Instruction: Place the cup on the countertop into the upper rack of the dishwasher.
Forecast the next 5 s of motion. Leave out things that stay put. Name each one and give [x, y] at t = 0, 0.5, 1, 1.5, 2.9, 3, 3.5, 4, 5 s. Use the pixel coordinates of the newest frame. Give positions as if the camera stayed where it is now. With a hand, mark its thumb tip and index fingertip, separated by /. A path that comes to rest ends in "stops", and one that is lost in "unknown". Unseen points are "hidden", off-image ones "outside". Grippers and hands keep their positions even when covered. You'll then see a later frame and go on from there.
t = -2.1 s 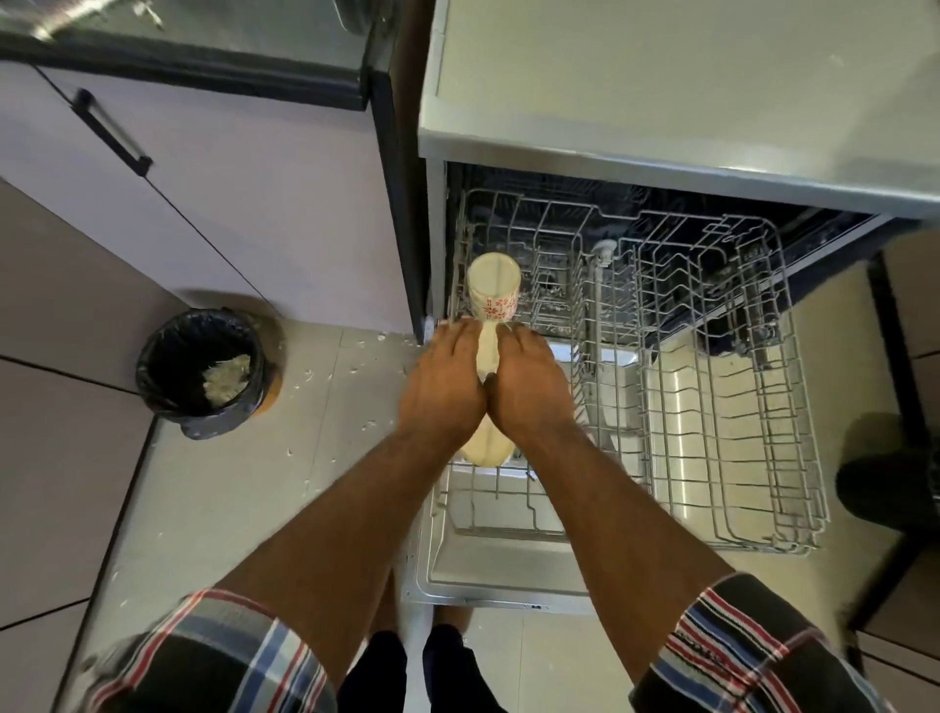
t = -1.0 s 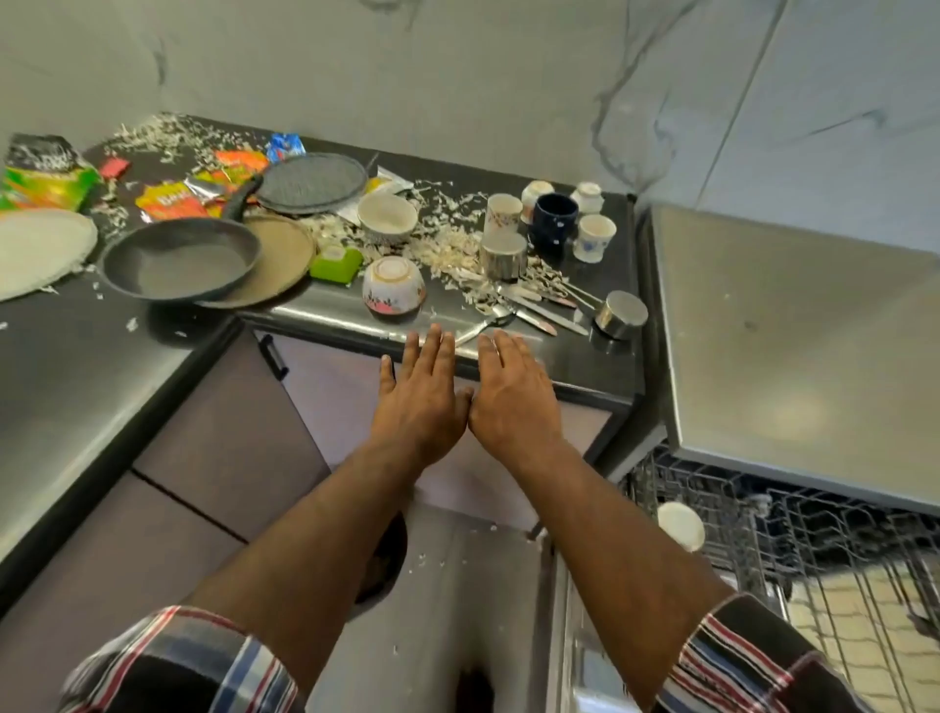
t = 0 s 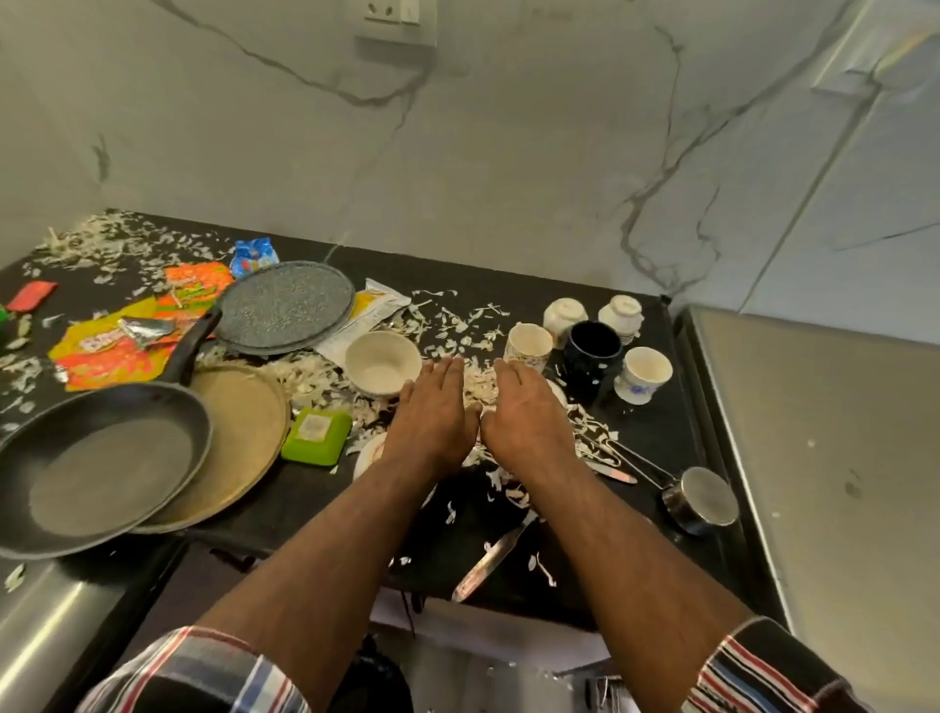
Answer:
white teacup with multicolored floral band: [527, 348] [523, 342] [511, 301] [530, 313] [553, 351] [556, 367] [613, 497] outside outside
white teacup with blue motif: [642, 375] [642, 375] [642, 375] [627, 386] [640, 366] [640, 386] [712, 518] outside outside
left hand: [476, 400]/[456, 350] [513, 364]/[497, 314] [510, 318]/[503, 312] [527, 298]/[524, 311] [533, 345]/[549, 356] [535, 361]/[549, 370] [589, 497]/[614, 505] outside outside
right hand: [485, 405]/[502, 354] [510, 346]/[544, 307] [518, 295]/[542, 279] [617, 315]/[629, 294] [616, 368]/[671, 344] [615, 390]/[675, 361] [687, 556]/[750, 502] outside outside

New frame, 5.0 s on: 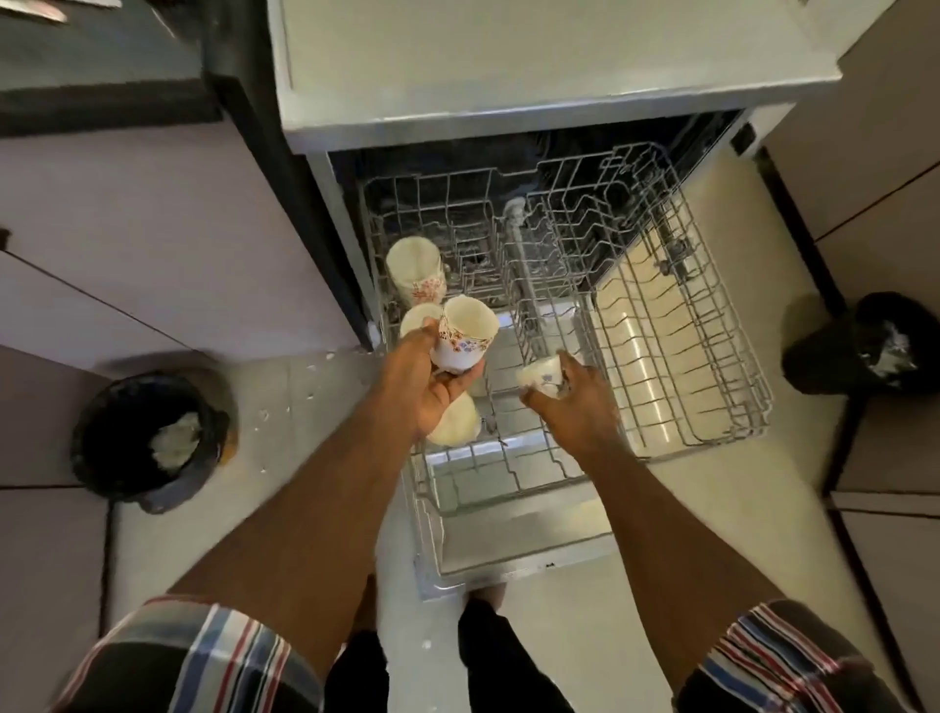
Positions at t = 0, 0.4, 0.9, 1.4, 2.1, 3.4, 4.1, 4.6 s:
white teacup with multicolored floral band: [464, 332] [484, 321] [476, 317] [493, 308] [516, 313] hidden [359, 334] hidden
white teacup with blue motif: [542, 376] [514, 384] [507, 391] [517, 393] [517, 393] [517, 393] [517, 393] hidden
left hand: [440, 325]/[450, 333] [460, 318]/[465, 324] [451, 319]/[455, 324] [460, 314]/[490, 327] [467, 317]/[476, 307] [426, 326]/[404, 288] [21, 265]/outside outside
right hand: [523, 389]/[555, 354] [515, 409]/[522, 368] [515, 406]/[514, 368] [480, 349]/[488, 324] [516, 346]/[526, 294] [460, 345]/[458, 286] [56, 270]/[53, 169] outside

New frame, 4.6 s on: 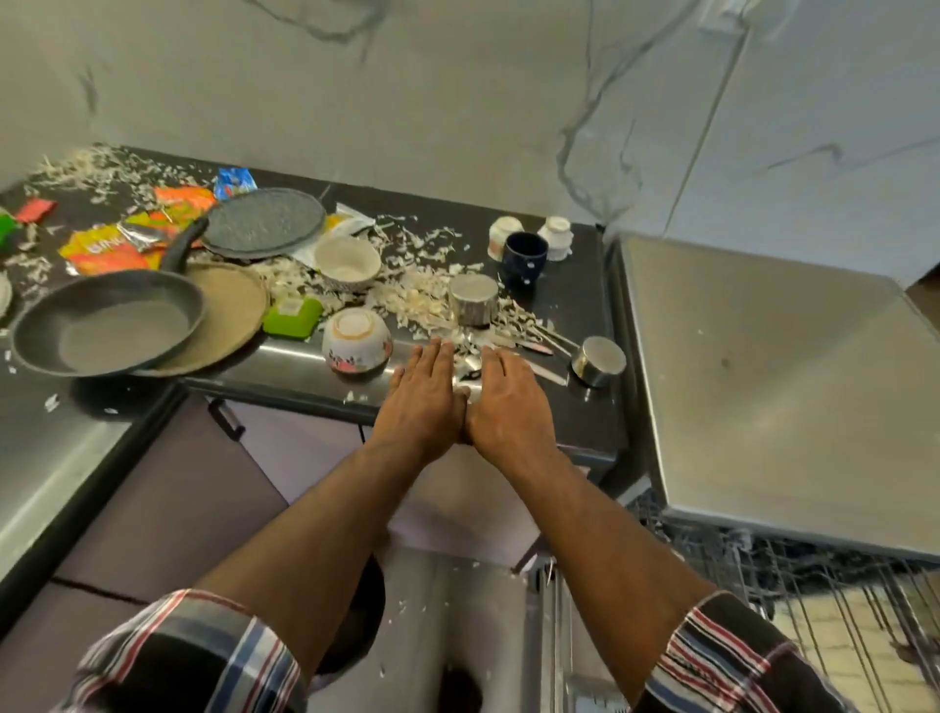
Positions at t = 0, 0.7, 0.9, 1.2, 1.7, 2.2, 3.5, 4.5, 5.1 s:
white teacup with pink flower: [504, 235] [504, 235] [504, 235] [504, 235] [501, 226] [487, 189] [487, 209] [539, 438] [670, 612]
white teacup with black patterned band: [555, 237] [555, 237] [555, 237] [555, 237] [555, 237] [555, 237] [540, 237] [614, 458] [761, 662]
dark navy mug: [523, 259] [516, 248] [518, 245] [499, 241] [481, 249] [481, 249] [481, 249] [481, 249] hidden
left hand: [463, 382]/[445, 336] [480, 252]/[467, 222] [480, 240]/[471, 212] [470, 227]/[471, 209] [466, 215]/[464, 208] [501, 208]/[484, 179] [504, 221]/[478, 183] [536, 438]/[544, 438] [694, 628]/[674, 607]
right hand: [465, 393]/[490, 346] [502, 266]/[536, 235] [500, 250]/[541, 225] [491, 222]/[516, 220] [483, 227]/[510, 213] [474, 180]/[491, 180] [523, 230]/[549, 216] [600, 465]/[620, 444] [753, 666]/[778, 645]

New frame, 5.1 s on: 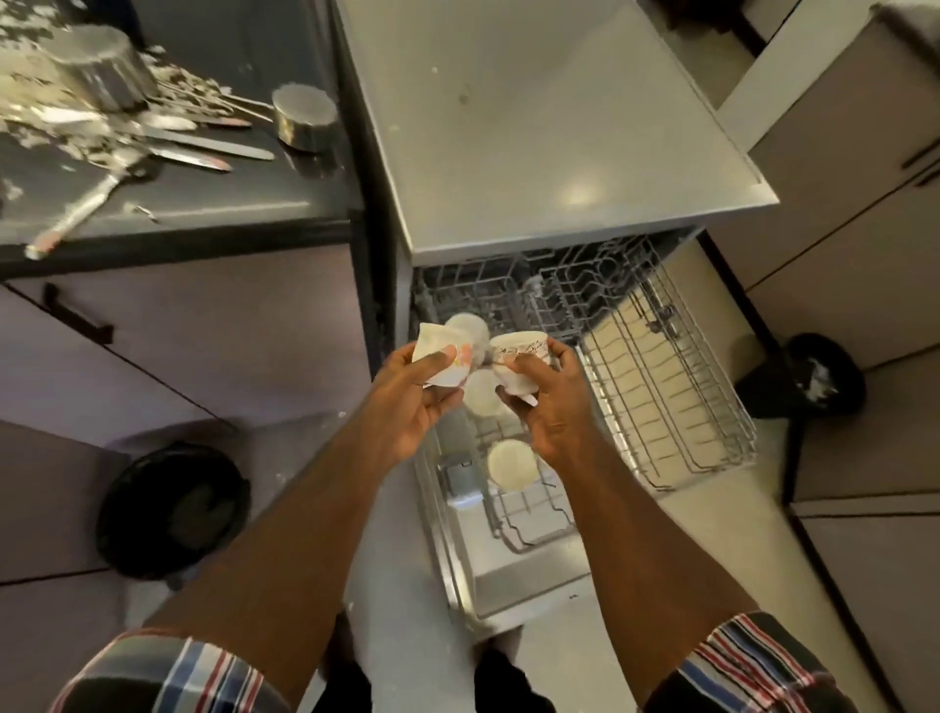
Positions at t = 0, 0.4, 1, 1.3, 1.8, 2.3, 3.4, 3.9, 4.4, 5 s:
white teacup with pink flower: [444, 354] [534, 388] [507, 350] [503, 342] [502, 341] [538, 318] [513, 318] [511, 321] [519, 314] [510, 320]
white teacup with black patterned band: [520, 360] [635, 398] [560, 345] [529, 343] [522, 352] [527, 360] stops
cream mug with long handle: [485, 393] [485, 393] [485, 393] [485, 393] [485, 393] [485, 393] [485, 393] [485, 393] [503, 386] [495, 366]
left hand: [454, 355]/[445, 349] [551, 383]/[525, 378] [516, 346]/[497, 344] [510, 340]/[493, 340] [506, 339]/[490, 339] [522, 320]/[521, 326] [497, 359]/[482, 345] [499, 376]/[475, 351] [506, 405]/[485, 364] [494, 379]/[480, 333]
right hand: [508, 364]/[531, 342] [625, 399]/[638, 375] [545, 360]/[561, 329] [527, 360]/[527, 326] [519, 370]/[519, 329] [537, 314]/[538, 309] [508, 332]/[515, 297] [503, 332]/[498, 294] [469, 356]/[466, 306] [516, 321]/[506, 289]

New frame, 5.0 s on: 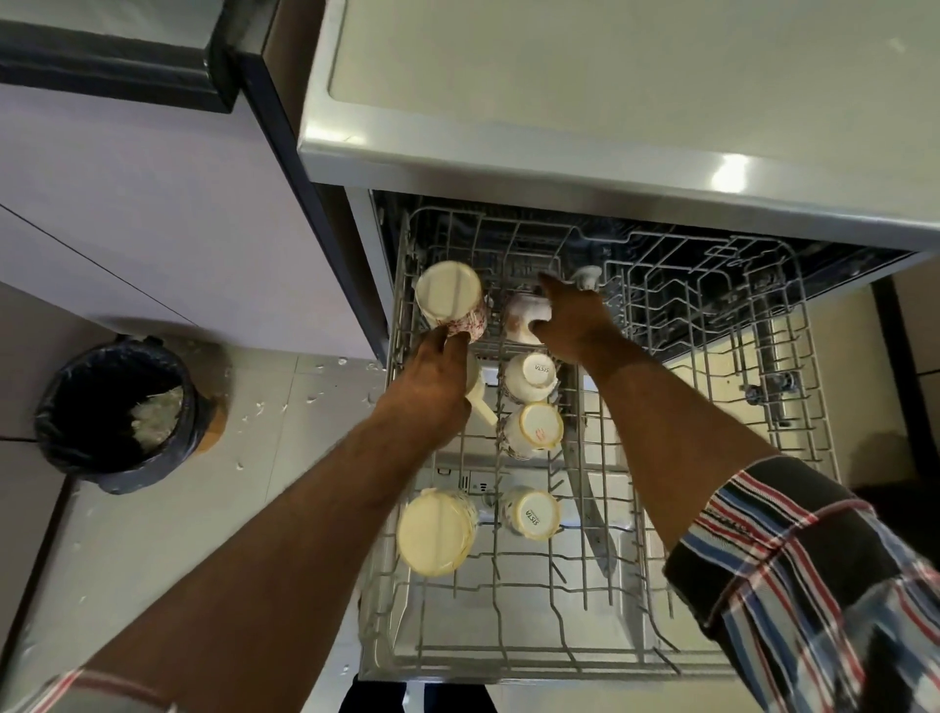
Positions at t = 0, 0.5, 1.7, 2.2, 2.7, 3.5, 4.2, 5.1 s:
cream mug with long handle: [468, 379] [465, 378] [450, 381] stops
wide pale yellow mug: [436, 531] [436, 531] [441, 585] stops
left hand: [459, 398]/[464, 324] [456, 398]/[458, 337] [438, 552]/[437, 522] [441, 518]/[437, 449] [183, 447]/[128, 362] outside outside outside
right hand: [535, 322]/[540, 273] [522, 347]/[535, 316] [456, 641]/[450, 533] [462, 544]/[465, 473] [223, 472]/[232, 373] outside outside outside

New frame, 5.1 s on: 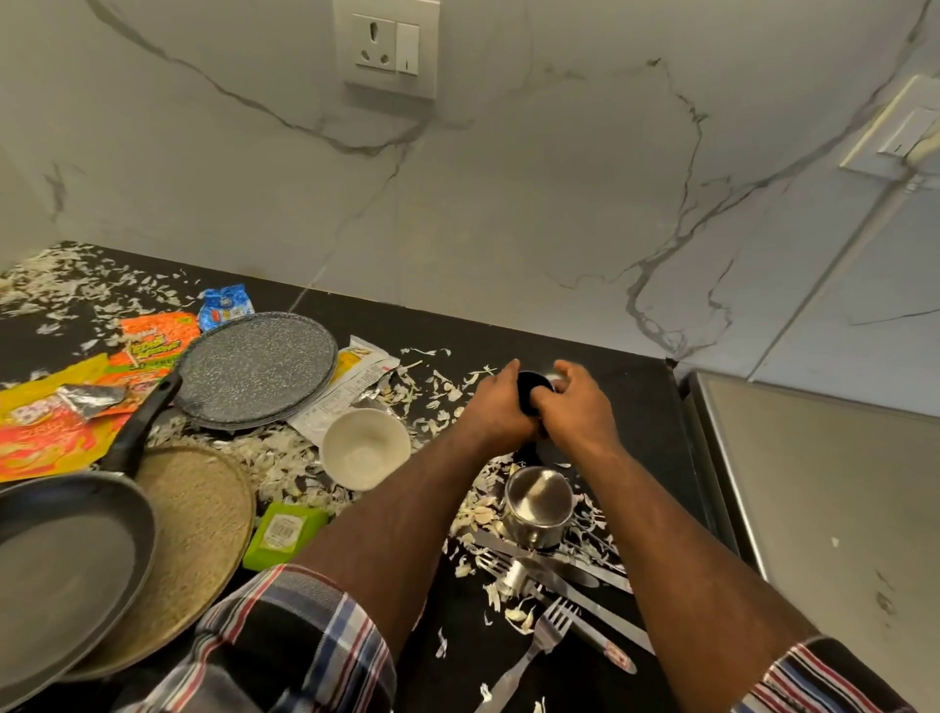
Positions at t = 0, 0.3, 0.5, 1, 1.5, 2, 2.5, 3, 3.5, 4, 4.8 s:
dark navy mug: [533, 394] [515, 390] [544, 420] [617, 627] outside outside outside outside outside outside hidden
left hand: [551, 433]/[509, 361] [535, 409]/[483, 352] [544, 438]/[520, 399] [628, 698]/[580, 586] outside outside outside outside outside outside outside
right hand: [537, 386]/[559, 356] [549, 372]/[561, 355] [569, 403]/[553, 414] [624, 631]/[648, 597] outside outside outside outside outside outside outside

